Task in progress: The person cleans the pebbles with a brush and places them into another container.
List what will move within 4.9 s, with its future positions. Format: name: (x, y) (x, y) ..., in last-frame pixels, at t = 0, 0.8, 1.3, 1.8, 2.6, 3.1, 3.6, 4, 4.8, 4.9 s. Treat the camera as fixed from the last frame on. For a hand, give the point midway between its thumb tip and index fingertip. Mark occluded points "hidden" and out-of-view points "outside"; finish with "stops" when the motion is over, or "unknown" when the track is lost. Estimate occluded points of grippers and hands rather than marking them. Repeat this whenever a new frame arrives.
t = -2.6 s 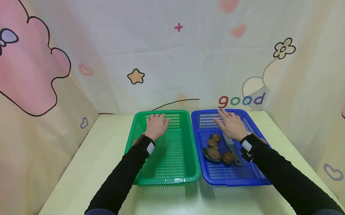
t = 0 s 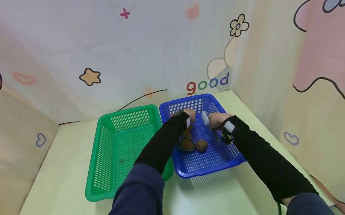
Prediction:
grey-blue scrub brush: hidden (216, 123) (214, 118) (208, 115) (197, 111) (186, 108) (180, 110) (177, 111) (171, 113) (174, 111)
dark striped pebble: hidden hidden hidden (184, 115) (178, 112) (171, 111) (168, 110) (166, 109) (157, 109) (159, 110)

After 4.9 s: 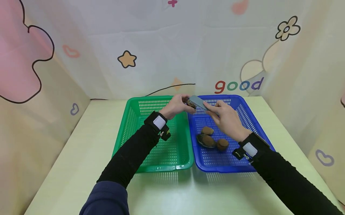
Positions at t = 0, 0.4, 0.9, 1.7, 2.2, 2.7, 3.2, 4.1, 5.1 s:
dark striped pebble: (189, 103) (192, 104) (194, 104) (194, 104) (193, 105) (195, 106) (197, 105) (196, 105) (192, 104)
left hand: (197, 107) (199, 107) (202, 108) (204, 109) (204, 109) (203, 109) (205, 108) (204, 107) (201, 107)
right hand: (204, 108) (206, 108) (208, 108) (210, 109) stops

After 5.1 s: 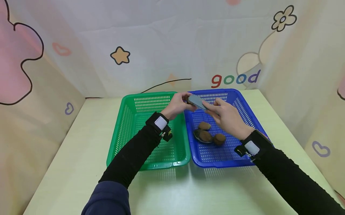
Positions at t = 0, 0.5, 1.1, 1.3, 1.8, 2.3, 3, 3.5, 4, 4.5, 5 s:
grey-blue scrub brush: (204, 105) (204, 102) (205, 100) (206, 100) (207, 101) (210, 102) (210, 103) (211, 103) (221, 103) (233, 101) (236, 99)
dark striped pebble: (188, 100) (187, 100) (183, 102) (176, 103) (161, 113) (162, 125) stops
brown mud clump: hidden (191, 102) (192, 100) (192, 100) (194, 101) (196, 102) (196, 103) (195, 101) (200, 100) (199, 105) (199, 111)
left hand: (197, 103) (194, 102) (189, 104) (182, 105) (168, 113) (165, 123) (172, 112) (199, 103) (201, 103) (210, 117) (226, 133)
right hand: (205, 106) (205, 105) (207, 102) (207, 102) (208, 103) (211, 104) (211, 106) (212, 106) (221, 105) (233, 104) (237, 103)

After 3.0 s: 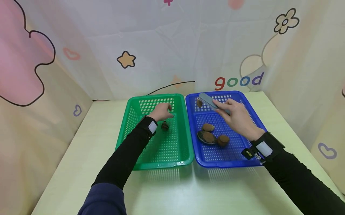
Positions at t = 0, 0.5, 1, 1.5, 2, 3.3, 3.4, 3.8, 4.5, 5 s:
grey-blue scrub brush: (213, 104) (214, 104) (224, 104) (236, 102) (238, 100) (241, 103) (241, 103) (240, 103) (231, 107) (220, 110)
round brown pebble: (223, 141) (223, 141) (223, 141) (223, 141) (223, 141) (232, 134) (233, 131) (225, 119) (214, 107) (207, 105)
brown mud clump: (199, 104) (199, 102) (204, 101) (203, 106) (202, 112) (202, 112) (202, 112) hidden hidden hidden
brown mud clump: (224, 139) (224, 139) (224, 139) (224, 139) hidden hidden hidden hidden (215, 105) hidden
left hand: (176, 114) (202, 104) (205, 104) (214, 118) (230, 134) (231, 133) (232, 132) (225, 122) (216, 110) (211, 110)
right hand: (215, 107) (216, 107) (224, 106) (236, 104) (240, 104) (241, 106) (241, 106) (240, 106) (231, 110) (221, 112)

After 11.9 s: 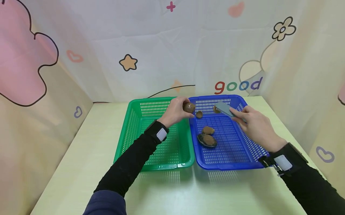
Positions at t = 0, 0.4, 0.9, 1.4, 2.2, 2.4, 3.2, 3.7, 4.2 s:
round brown pebble: (189, 107) (184, 104) (181, 105) (175, 106) (166, 110) (164, 110) (159, 115) (158, 119) (158, 124)
left hand: (193, 110) (189, 107) (187, 106) (180, 108) (171, 111) (170, 112) (164, 116) (164, 120) (162, 124)

